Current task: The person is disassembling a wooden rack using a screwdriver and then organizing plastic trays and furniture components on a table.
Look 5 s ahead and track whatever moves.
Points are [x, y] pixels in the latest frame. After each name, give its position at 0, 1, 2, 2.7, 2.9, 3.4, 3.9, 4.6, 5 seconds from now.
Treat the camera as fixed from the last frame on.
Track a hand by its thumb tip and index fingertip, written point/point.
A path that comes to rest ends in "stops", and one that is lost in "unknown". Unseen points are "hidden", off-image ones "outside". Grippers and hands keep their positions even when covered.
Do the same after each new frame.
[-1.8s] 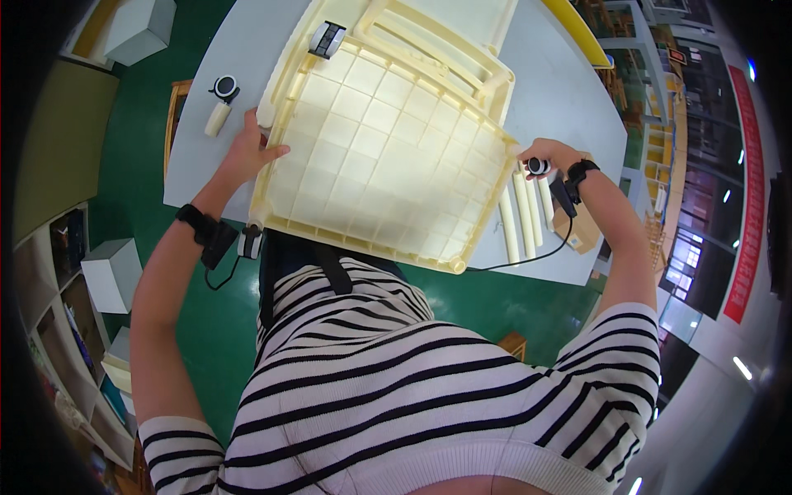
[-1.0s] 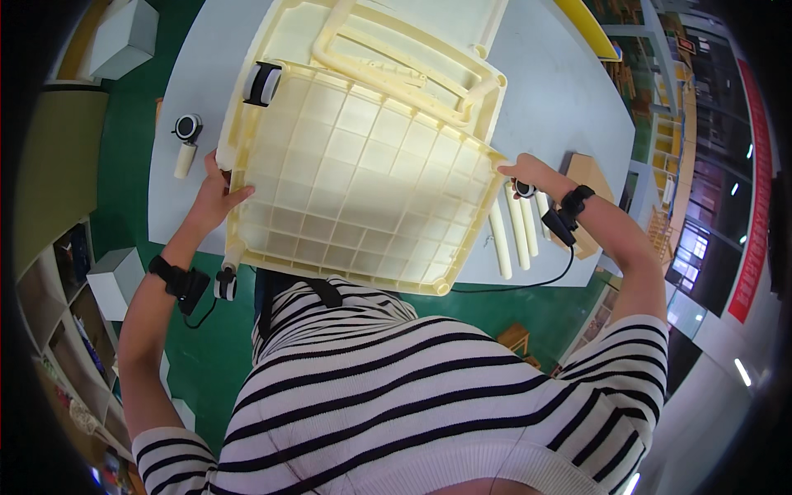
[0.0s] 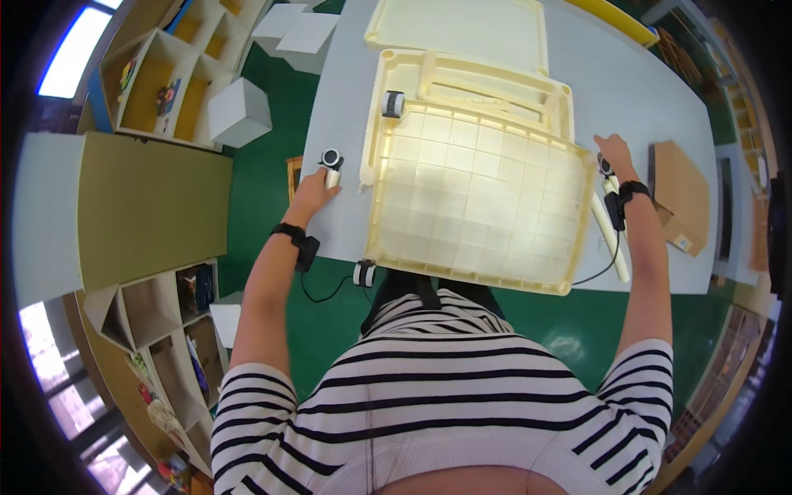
caster wheel with cream stem: [332, 165] [512, 282] [549, 285] [572, 287] [578, 287] [572, 288] [571, 300] [571, 288] [570, 289]
left hand: [339, 186]/[324, 173] [521, 290]/[514, 281] [540, 281]/[548, 268] [516, 280]/[546, 253] [517, 276]/[546, 253] [519, 278]/[548, 256] [517, 277]/[547, 256] [517, 280]/[545, 267] unknown
right hand: [593, 134]/[604, 146] [617, 191]/[617, 181] [560, 276]/[556, 277] [572, 288]/[565, 271] [587, 279]/[592, 273] [567, 291]/[578, 285] [567, 284]/[568, 290] [565, 285]/[571, 297] [564, 287]/[571, 296]

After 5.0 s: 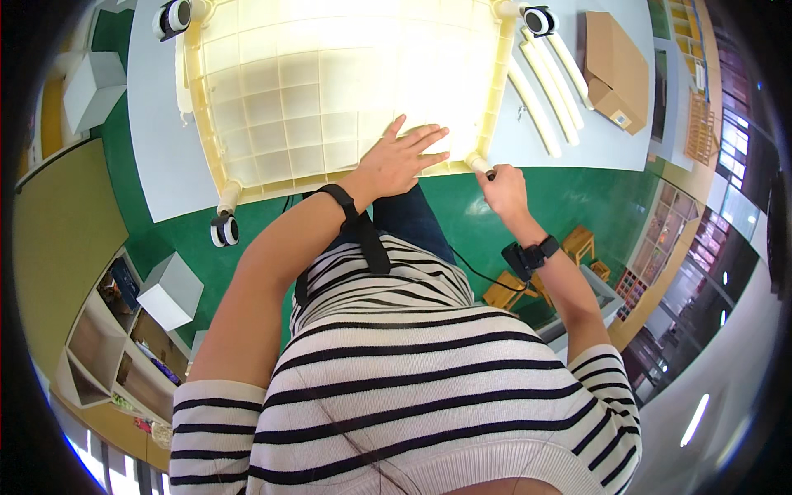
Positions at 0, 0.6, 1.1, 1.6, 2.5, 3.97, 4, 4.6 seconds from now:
cream plastic base tray with casters: [345, 95] [344, 94] [346, 94] [347, 93] [337, 80] [354, 80] [354, 80] [348, 85]
caster wheel with cream stem: [488, 172] [488, 180] [483, 174] [482, 173] hidden [499, 184] stops
caster wheel with cream stem: [174, 17] [174, 17] [174, 17] [174, 17] [174, 17] [137, 70] [136, 71] hidden
right hand: [479, 170]/[489, 179] [504, 163]/[491, 163] [495, 162]/[487, 164] [496, 160]/[487, 163] [482, 146]/[482, 150] [278, 103]/[268, 60] stops

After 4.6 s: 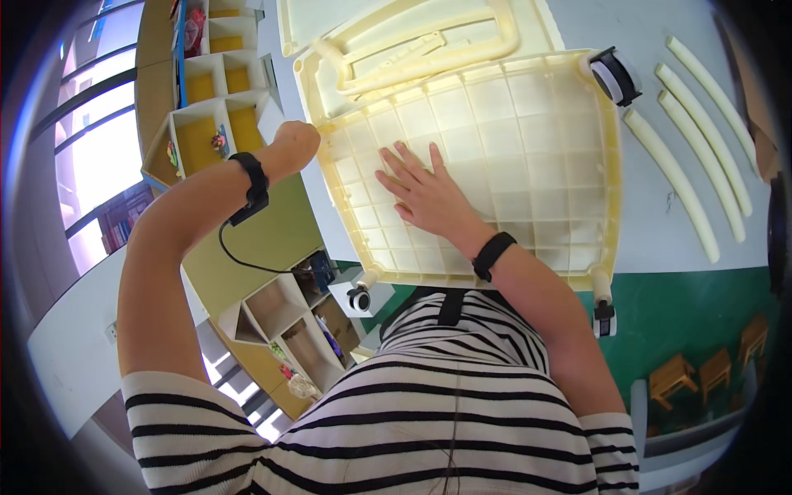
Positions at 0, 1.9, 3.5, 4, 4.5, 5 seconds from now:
cream plastic base tray with casters: [476, 173] [477, 191] [514, 322] [521, 279] [563, 220] [590, 235]
caster wheel with cream stem: [604, 314] [616, 341] hidden hidden hidden hidden
caster wheel with cream stem: [610, 75] [657, 104] hidden hidden hidden hidden
cream plastic tray holding rack parts: [421, 47] [421, 47] [421, 47] [421, 47] [419, 74] [440, 75]
left hand: [297, 148]/[300, 147] [373, 242]/[371, 210] [362, 302]/[379, 253] [379, 285]/[376, 219] [348, 181]/[345, 159] [349, 143]/[351, 147]
right hand: [400, 203]/[381, 170] [629, 192]/[630, 162] [712, 324]/[704, 280] [685, 284]/[685, 261] [676, 319]/[685, 291] [661, 369]/[671, 346]

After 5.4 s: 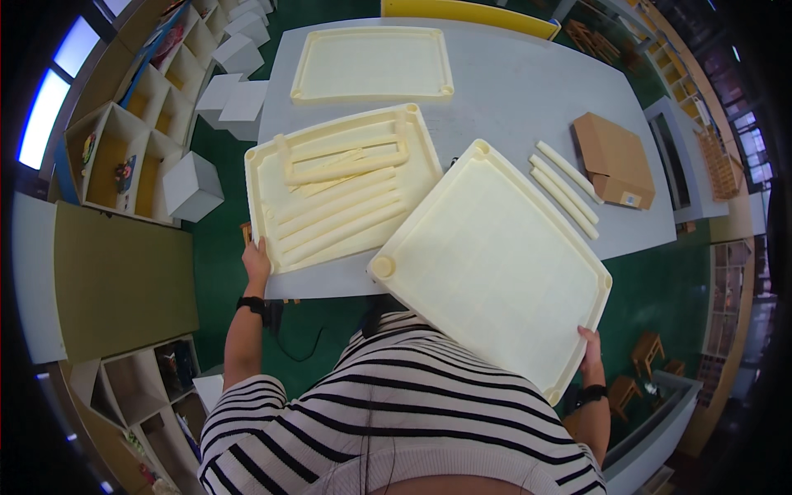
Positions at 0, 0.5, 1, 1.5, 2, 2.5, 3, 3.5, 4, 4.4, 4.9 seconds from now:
cream plastic base tray with casters: [495, 266] [490, 241] [477, 240] [505, 239] [488, 245] [469, 241] [469, 241] [470, 239] [472, 239] [480, 237] [510, 223]
cream plastic tray holding rack parts: [340, 186] [313, 187] [315, 180] stops
cream plastic tube: hidden hidden hidden hidden hidden hidden hidden hidden hidden [619, 203] [674, 196]
bunch of cream plastic tubes: [566, 188] [566, 188] [566, 188] [566, 188] [582, 178] [576, 176] [589, 177] [614, 191] [627, 187] stops
left hand: [262, 233]/[261, 241] [252, 252]/[253, 258] [275, 238]/[261, 225] [410, 264]/[406, 244] [398, 298]/[391, 280] [381, 304]/[378, 288] [386, 306]/[381, 292] [389, 306]/[384, 293] [391, 306]/[387, 289] [400, 300]/[393, 282] [433, 269]/[429, 248]
right hand: [580, 324]/[576, 319] [580, 295]/[575, 291] [580, 267]/[575, 258] [587, 244]/[580, 238] [569, 202]/[567, 187] [553, 195]/[562, 163] [567, 197]/[573, 174] [559, 194]/[570, 174] [553, 227]/[555, 218] [583, 209]/[585, 198] [641, 214]/[640, 211]

